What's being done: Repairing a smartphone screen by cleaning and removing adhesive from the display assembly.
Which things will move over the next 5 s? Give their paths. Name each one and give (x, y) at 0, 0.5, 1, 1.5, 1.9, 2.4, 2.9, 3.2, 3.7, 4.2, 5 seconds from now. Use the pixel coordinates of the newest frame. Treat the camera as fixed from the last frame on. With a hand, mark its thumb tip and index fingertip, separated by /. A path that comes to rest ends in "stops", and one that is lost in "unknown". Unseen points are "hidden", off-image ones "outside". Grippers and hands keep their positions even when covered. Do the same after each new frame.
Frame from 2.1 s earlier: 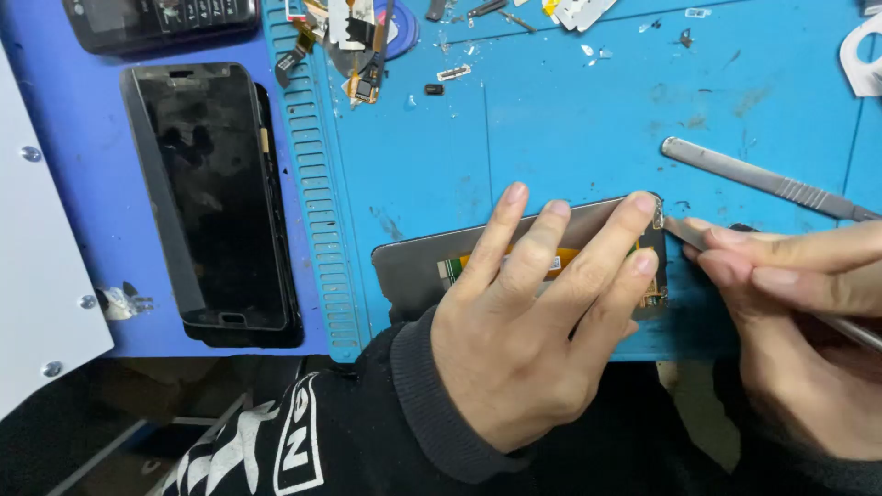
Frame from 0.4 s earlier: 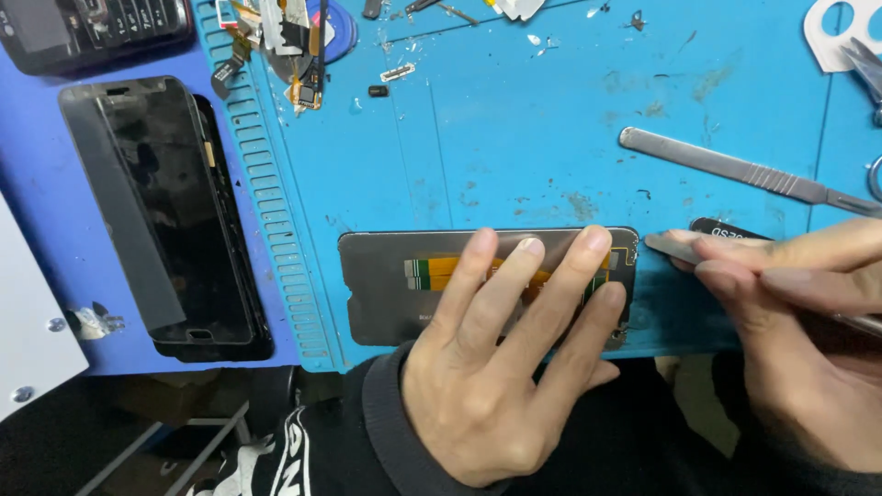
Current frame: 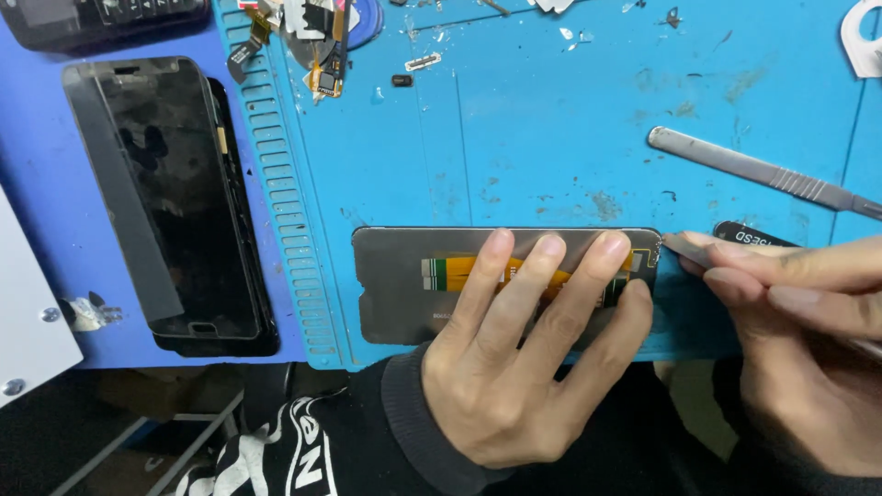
double-ended metal scraping tool: (854, 338) (853, 342) (851, 319) (852, 323) (851, 307) (851, 302) (859, 309) stops
left hand: (607, 322)/(636, 288) (600, 335)/(629, 275) (605, 332)/(629, 278) (612, 329)/(634, 281) (621, 328)/(639, 278) (617, 329)/(636, 276) (610, 332)/(636, 272) (613, 333)/(635, 272) (618, 336)/(634, 277) (619, 338)/(636, 279) (606, 338)/(636, 274)
right hand: (721, 259)/(711, 271) (724, 257)/(716, 261) (736, 244)/(736, 258) (752, 256)/(742, 255) (746, 242)/(732, 252) (728, 249)/(728, 259) (737, 246)/(725, 243) (732, 237)/(729, 249) (722, 247)/(726, 263) (729, 251)/(720, 252) (724, 251)/(724, 282)

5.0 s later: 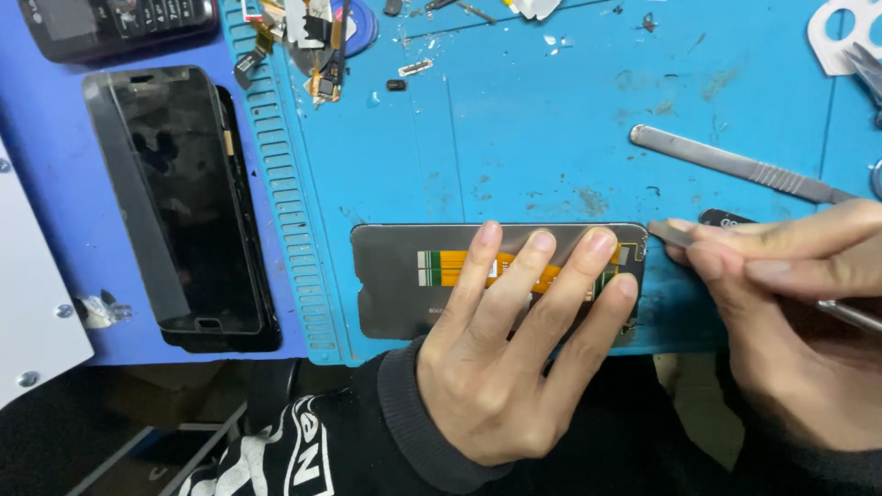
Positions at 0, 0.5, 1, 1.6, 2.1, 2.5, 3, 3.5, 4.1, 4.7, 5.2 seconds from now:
double-ended metal scraping tool: (832, 306) (840, 307) (839, 300) (836, 310) (836, 300) (837, 315) (835, 306) (828, 289) (824, 291) (831, 301) (833, 316)
right hand: (705, 246)/(707, 277) (707, 233)/(700, 251) (711, 230)/(712, 259) (735, 251)/(734, 264) (735, 252)/(727, 266) (718, 263)/(731, 287) (706, 251)/(710, 266) (717, 234)/(720, 255) (712, 226)/(716, 255) (696, 241)/(691, 260) (721, 271)/(741, 290)

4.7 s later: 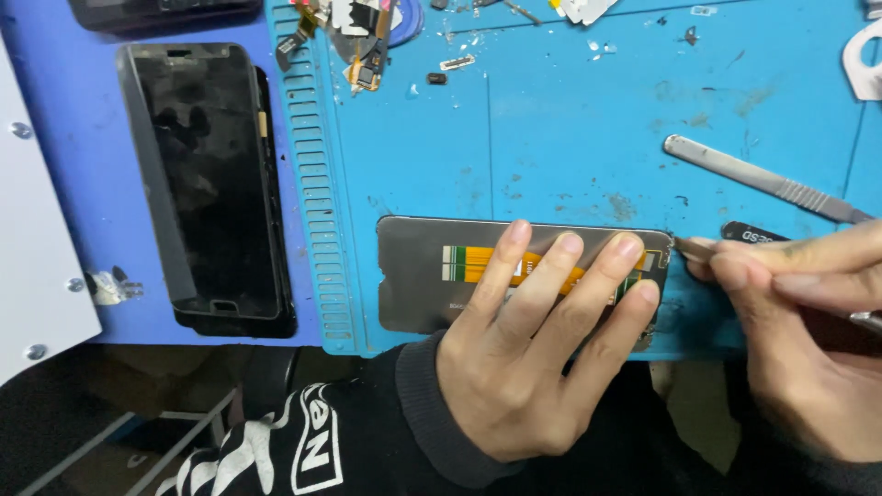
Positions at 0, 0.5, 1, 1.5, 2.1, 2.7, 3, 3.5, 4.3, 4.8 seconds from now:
phone display assembly with orange flex cable: (522, 280) (525, 278) (523, 280) (519, 282) (524, 281) (526, 285) (529, 290) (529, 306) stops
double-ended metal scraping tool: (857, 316) (856, 331) (858, 326) (830, 330) (843, 333) (842, 344) outside outside (875, 372) (868, 370)
left hand: (618, 335)/(641, 274) (615, 332)/(642, 275) (616, 335)/(641, 280) (609, 337)/(640, 271) (620, 338)/(643, 278) (619, 336)/(649, 280) (607, 341)/(652, 295) (607, 351)/(663, 313) (614, 348)/(667, 311) (614, 347)/(664, 308)
right hand: (722, 251)/(716, 270) (744, 282)/(763, 302) (741, 267)/(743, 281) (722, 252)/(715, 247) (722, 254)/(712, 269) (721, 270)/(740, 301) (823, 279)/(865, 297) (768, 287)/(870, 323) (739, 295)/(817, 338) (741, 293)/(821, 329)

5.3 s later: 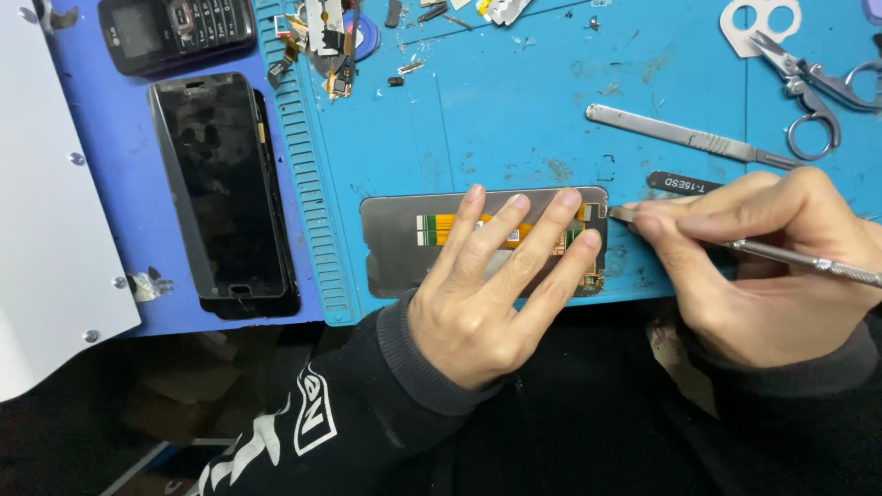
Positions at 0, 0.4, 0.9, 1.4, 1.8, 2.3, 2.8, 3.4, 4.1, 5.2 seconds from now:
phone display assembly with orange flex cable: (485, 244) (485, 241) (488, 254) (464, 256) (464, 263) (457, 259) (447, 263) (471, 232) (450, 256) (438, 258)
double-ended metal scraping tool: (752, 247) (751, 244) (781, 242) (823, 239) (725, 208) (639, 203) (721, 184) (656, 203) (738, 160) (819, 143)
black ESD tweezers: (714, 187) (714, 187) (714, 187) (714, 187) (714, 187) (714, 187) (714, 187) (714, 187) (714, 187) (776, 133)
flat-handled steel scalpel: (699, 139) (699, 139) (699, 139) (699, 139) (699, 139) (699, 139) (699, 139) (699, 139) (699, 139) (698, 99)
left hand: (557, 273)/(590, 231) (557, 271)/(591, 229) (541, 290)/(526, 184) (531, 304)/(510, 202) (524, 294)/(512, 210) (520, 285)/(523, 202) (513, 294)/(514, 207) (515, 292)/(516, 206) (519, 288)/(516, 198) (537, 302)/(519, 174)
right hand: (659, 214)/(710, 226) (660, 205)/(718, 220) outside/(834, 217) (697, 210)/(701, 178) (645, 207)/(638, 196) (597, 240)/(606, 197) (642, 226)/(655, 138) (621, 224)/(621, 204) (675, 171)/(679, 156) (758, 143)/(788, 99)

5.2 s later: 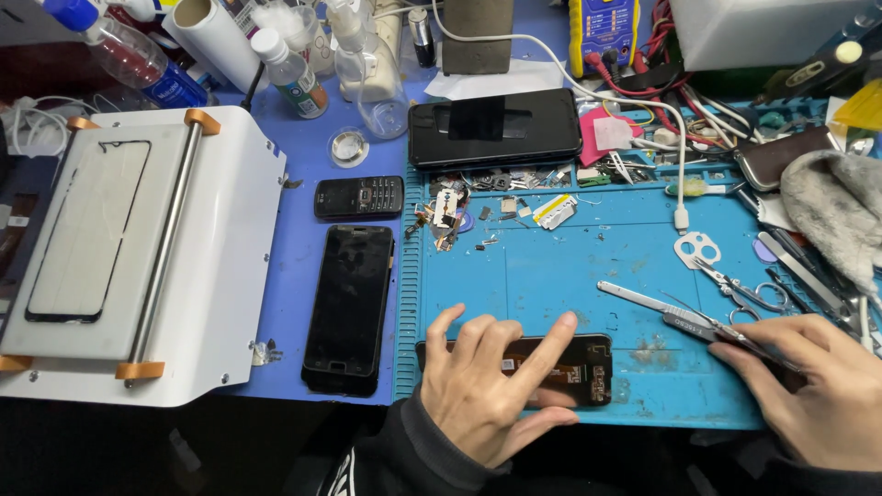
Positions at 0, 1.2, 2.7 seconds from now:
phone display assembly with orange flex cable: (515, 371) (518, 361) (519, 352)
double-ended metal scraping tool: (737, 339) (776, 339) (722, 278)
black ESD tweezers: (730, 343) (745, 323) (757, 306)
flat-handled steel scalpel: (673, 311) (718, 305) (729, 303)
left hand: (578, 418)/(572, 323) (530, 367)/(510, 311) (515, 388)/(520, 295)
right hand: (723, 350)/(734, 325) (737, 324)/(745, 300) unknown

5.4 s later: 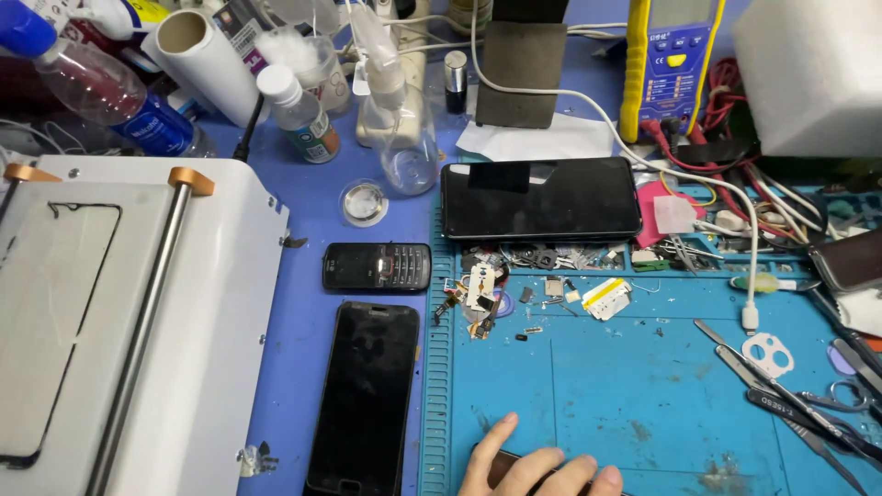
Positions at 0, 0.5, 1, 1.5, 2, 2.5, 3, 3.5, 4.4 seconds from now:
phone display assembly with orange flex cable: (551, 485) outside outside (716, 405) (634, 460) (633, 458) (622, 445) (627, 459) outside
left hand: (611, 487)/(609, 471) outside/(638, 485) outside outside/(669, 462) outside/(643, 470) outside/(637, 462) outside/(637, 472) outside/(639, 473) outside

